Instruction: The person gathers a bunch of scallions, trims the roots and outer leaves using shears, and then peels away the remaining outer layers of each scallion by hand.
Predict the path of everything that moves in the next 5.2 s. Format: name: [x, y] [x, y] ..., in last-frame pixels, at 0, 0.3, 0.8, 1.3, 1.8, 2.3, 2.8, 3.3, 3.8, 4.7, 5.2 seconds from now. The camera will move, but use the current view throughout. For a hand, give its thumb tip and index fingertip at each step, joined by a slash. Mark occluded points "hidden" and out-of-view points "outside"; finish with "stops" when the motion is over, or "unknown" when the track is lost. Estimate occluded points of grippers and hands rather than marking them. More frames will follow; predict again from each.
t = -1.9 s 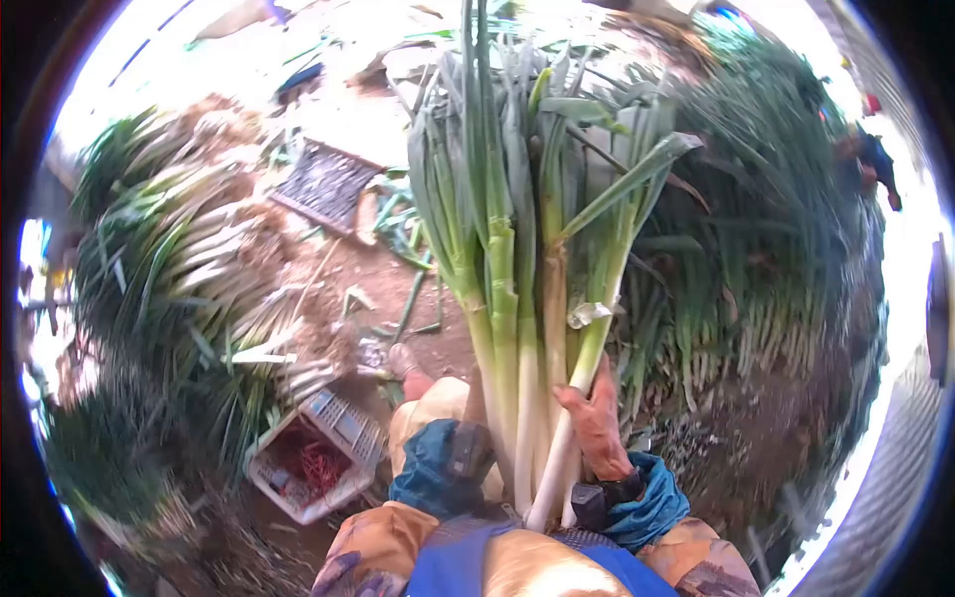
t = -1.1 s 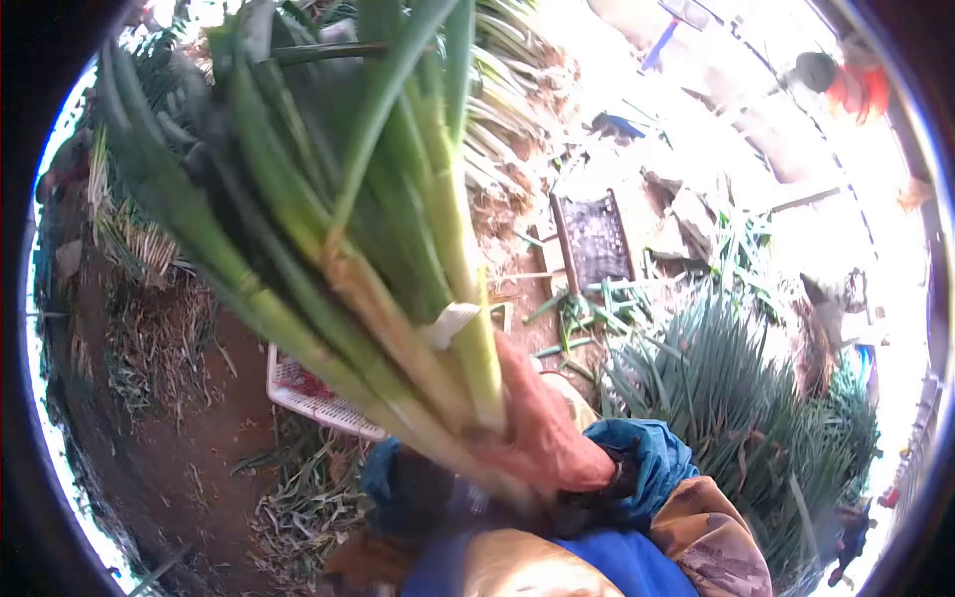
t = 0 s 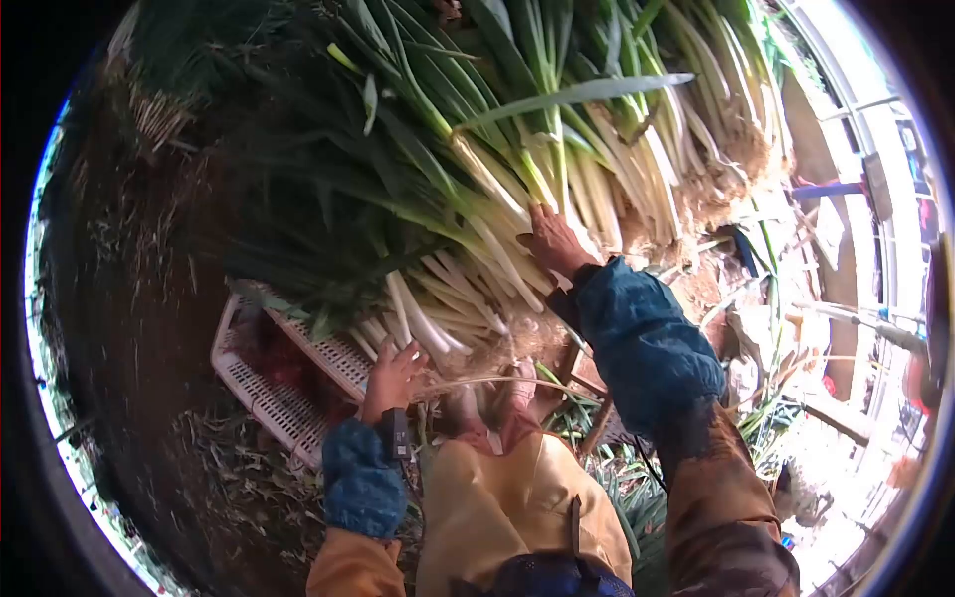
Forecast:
bunch of peeled scallions: [485, 182] [482, 204] stops
scallion with a tan sheath: [460, 146] [451, 178] [428, 154] [400, 252] [435, 296] [388, 345] [375, 503] [381, 553] outside [312, 589] outside
left hand: [383, 345]/[396, 335] [394, 333]/[407, 327] [407, 301]/[421, 292] [409, 261]/[402, 250] [431, 311]/[436, 276] [376, 382]/[375, 321] [373, 527]/[340, 487] [363, 552]/[342, 519] outside/[317, 590] outside outside
right hand: [520, 240]/[531, 208] [497, 228]/[508, 211] [497, 242]/[489, 242] [491, 372]/[498, 354] [519, 435]/[505, 434] [498, 474]/[474, 460] [369, 493]/[362, 451] [424, 525]/[401, 523] outside [283, 571]/[285, 568] unknown

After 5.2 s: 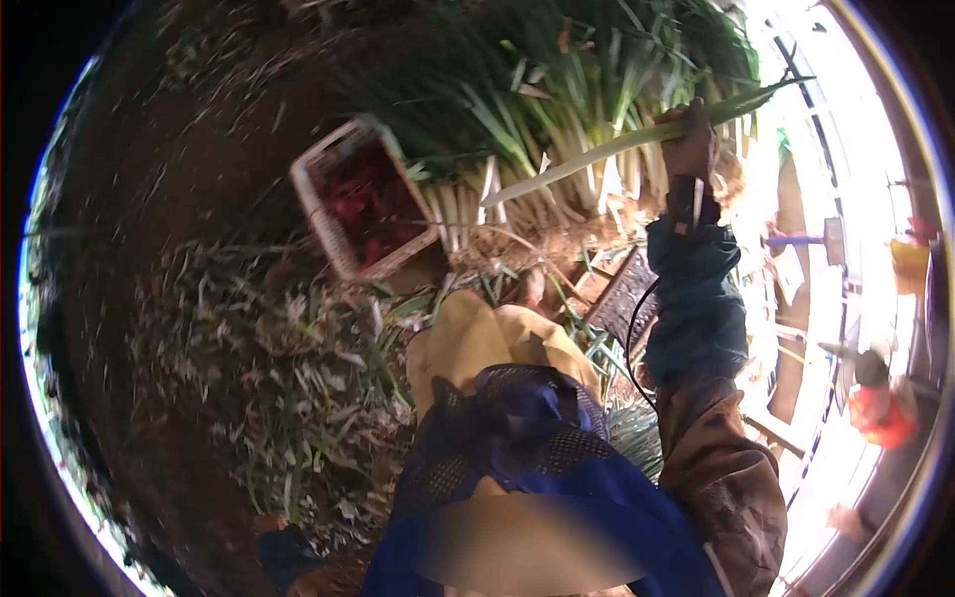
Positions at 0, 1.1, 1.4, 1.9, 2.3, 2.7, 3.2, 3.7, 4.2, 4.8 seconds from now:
scallion with a tan sheath: [634, 139] [731, 309] [801, 302] [751, 164] hidden hidden hidden hidden hidden hidden
metal air gun with hose: hidden hidden hidden hidden hidden [392, 217] [369, 225] [369, 330] [483, 448] [491, 434]
left hand: [272, 479]/[262, 477] [637, 319]/[633, 318] [560, 304]/[557, 299] [400, 413]/[392, 417] [375, 469]/[370, 469] [407, 477]/[402, 476] [476, 469]/[473, 466] [435, 383]/[426, 369] [507, 457]/[496, 449] [518, 468]/[512, 459]
right hand: [689, 102]/[685, 107] [711, 300]/[700, 298] [791, 295]/[784, 295] [739, 209]/[739, 208] [586, 298]/[587, 295] [495, 245]/[497, 225] [419, 226]/[420, 223] [502, 355]/[487, 350] [565, 321]/[564, 316] [592, 362]/[582, 350]

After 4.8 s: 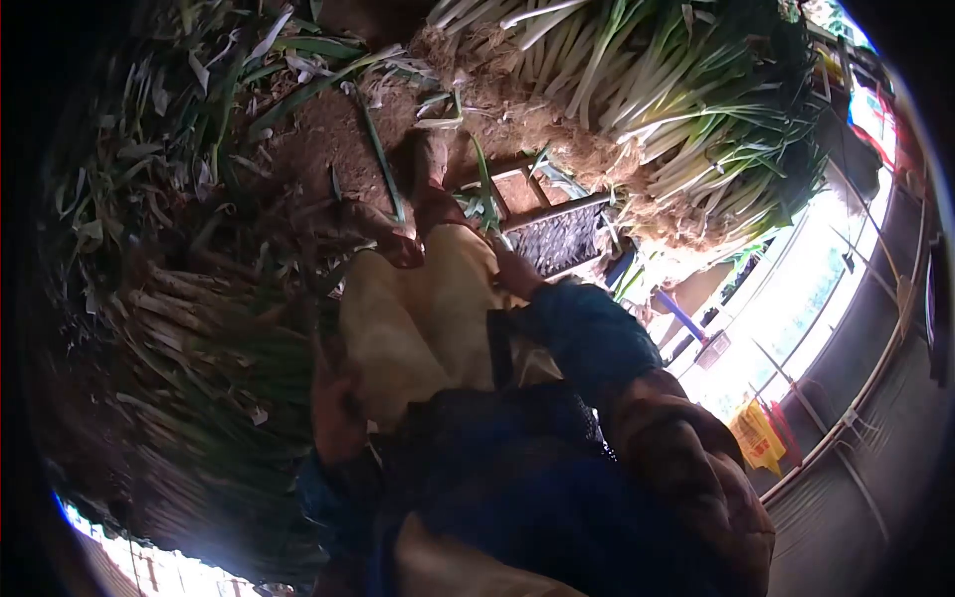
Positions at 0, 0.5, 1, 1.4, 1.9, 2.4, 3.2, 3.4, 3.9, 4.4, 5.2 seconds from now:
small wooden stool: [555, 236] [555, 236] [551, 193] [533, 201] hidden hidden hidden hidden hidden hidden hidden
metal air gun with hose: [325, 306] [317, 283] [332, 160] [326, 156] [295, 156] [316, 163] [273, 175] [272, 204] [385, 281] [384, 350] [255, 372]
left hand: [343, 386]/[336, 361] [349, 364]/[345, 340] [381, 291]/[375, 268] [370, 263]/[369, 249] [352, 208]/[351, 187] [369, 206]/[370, 183] [347, 228]/[332, 198] [361, 254]/[342, 227] [485, 336]/[466, 324] [502, 359]/[481, 349] [393, 485]/[372, 487]
right hand: [500, 277]/[497, 253] [571, 377]/[566, 363] [532, 220]/[529, 212] [491, 206]/[488, 201] [399, 159]/[398, 154] [457, 180]/[456, 175] [474, 157]/[474, 153] [497, 131]/[498, 127] [404, 302]/[383, 289] [405, 384]/[390, 389] [294, 376]/[271, 366]

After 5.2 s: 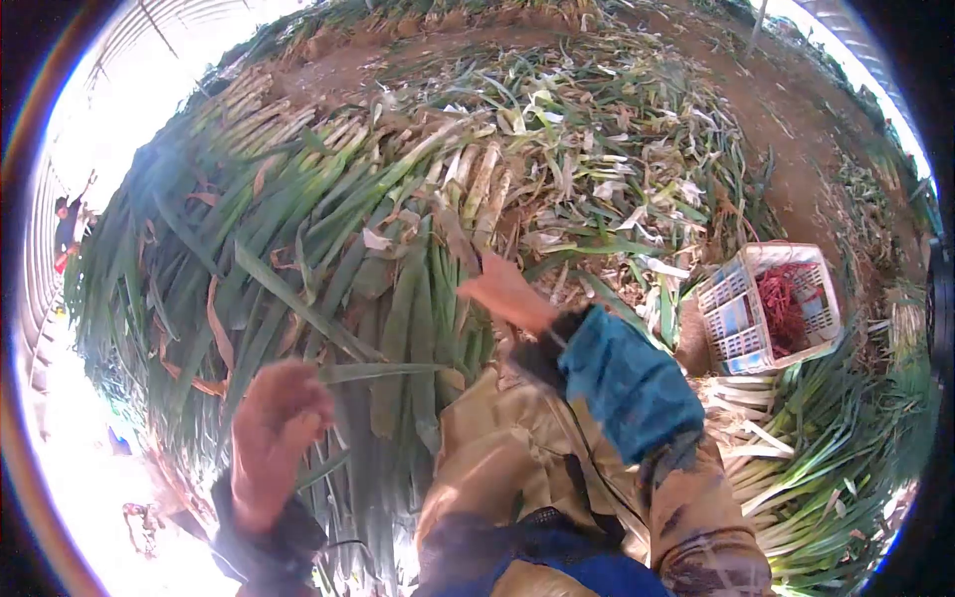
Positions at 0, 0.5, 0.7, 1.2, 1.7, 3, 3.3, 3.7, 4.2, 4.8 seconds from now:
metal air gun with hose: [460, 246] [512, 252] [513, 254] [493, 287] [490, 284] [479, 284] [523, 278] [507, 282] [531, 309] [531, 309]
slender scallion: [391, 201] [391, 201] [435, 191] [440, 260] [451, 283] [422, 298] [432, 315] [426, 334] [433, 351] [450, 319]
handful of withered scallion leaves: hidden hidden hidden hidden hidden hidden [423, 288] [394, 327] [377, 383] [289, 477]
left hand: [322, 412]/[314, 365] [440, 187]/[434, 180] [450, 206]/[436, 193] [444, 287]/[435, 269] [449, 303]/[442, 298] [428, 331]/[431, 314] [439, 367]/[444, 351] [409, 407]/[407, 396] [394, 471]/[393, 461] [232, 582]/[223, 567]
right hand: [469, 291]/[475, 266] [519, 292]/[516, 270] [527, 295]/[523, 270] [517, 334]/[522, 303] [509, 327]/[524, 310] [501, 325]/[510, 294] [518, 302]/[530, 296] [494, 303]/[494, 290] [448, 333]/[432, 332] [459, 310]/[452, 311]

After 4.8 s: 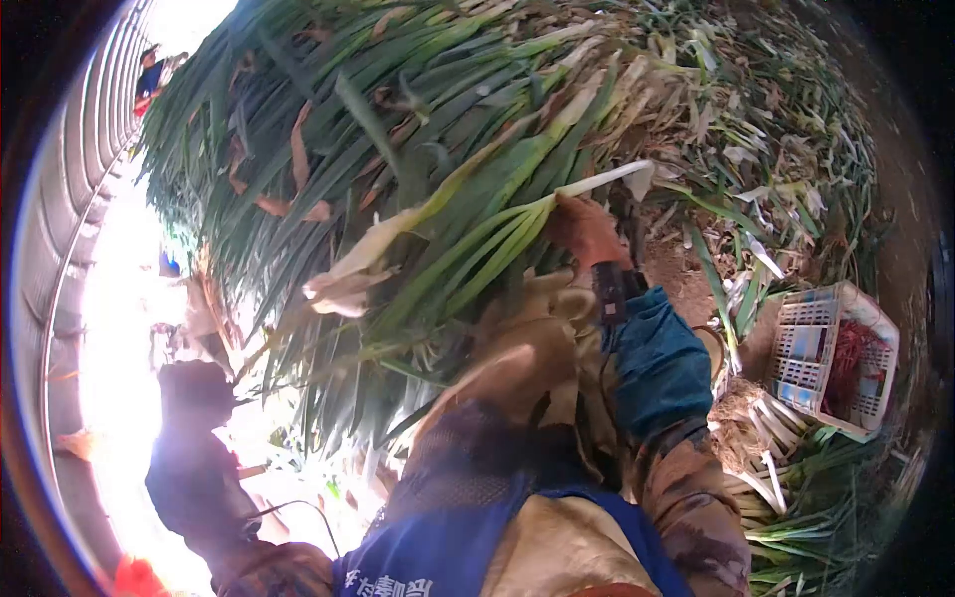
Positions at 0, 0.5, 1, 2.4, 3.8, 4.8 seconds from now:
slender scallion: [549, 203] [555, 203] [529, 274] hidden [569, 253] [569, 253]
handful of withered scallion leaves: [321, 306] [271, 424] [249, 380] [210, 499] [169, 212] hidden
left hand: [215, 404]/[212, 386] [165, 405]/[161, 392] [159, 395]/[162, 394] [91, 416]/[91, 414] [54, 245]/[71, 227] [427, 253]/[436, 222]
right hand: [562, 196]/[554, 194] [549, 209]/[544, 209] [483, 268]/[454, 220] [409, 281]/[373, 233] outside [693, 231]/[706, 216]

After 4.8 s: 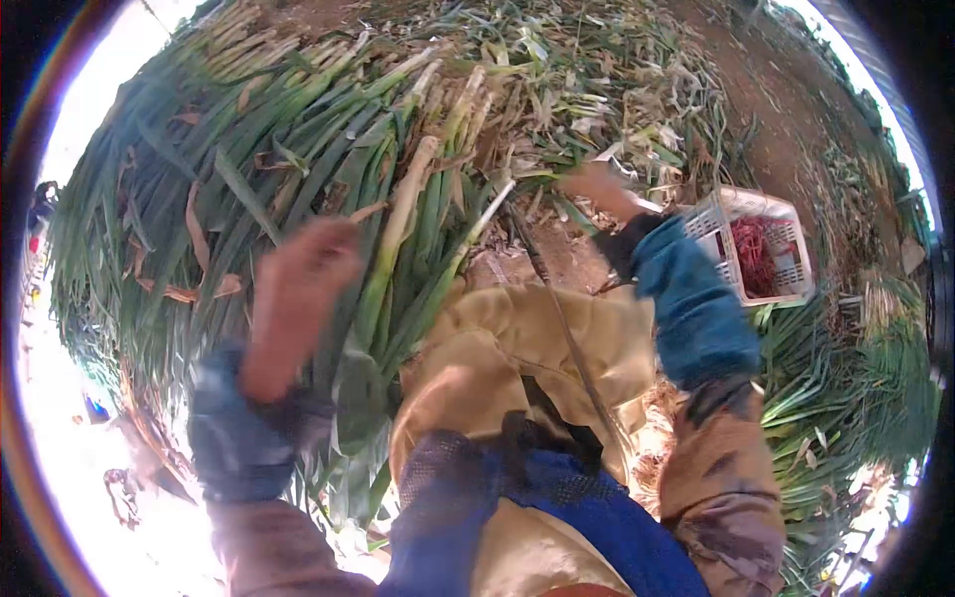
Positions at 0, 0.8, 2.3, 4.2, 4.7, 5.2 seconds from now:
metal air gun with hose: [522, 236] [648, 153] [465, 298] [487, 278] [494, 268] [489, 258]
slender scallion: [463, 251] [537, 228] [541, 254] stops
thick scallion: [382, 266] [382, 266] [393, 270] [433, 243] [435, 229] [416, 238]
left hand: [348, 263]/[348, 236] [474, 278]/[464, 255] [415, 319]/[400, 291] [415, 49]/[438, 70] [424, 261]/[410, 221] [416, 255]/[421, 239]
right hand: [562, 190]/[569, 176] [621, 175]/[622, 183] [474, 363]/[471, 310] [496, 331]/[507, 284] [518, 323]/[521, 274] [501, 307]/[514, 267]

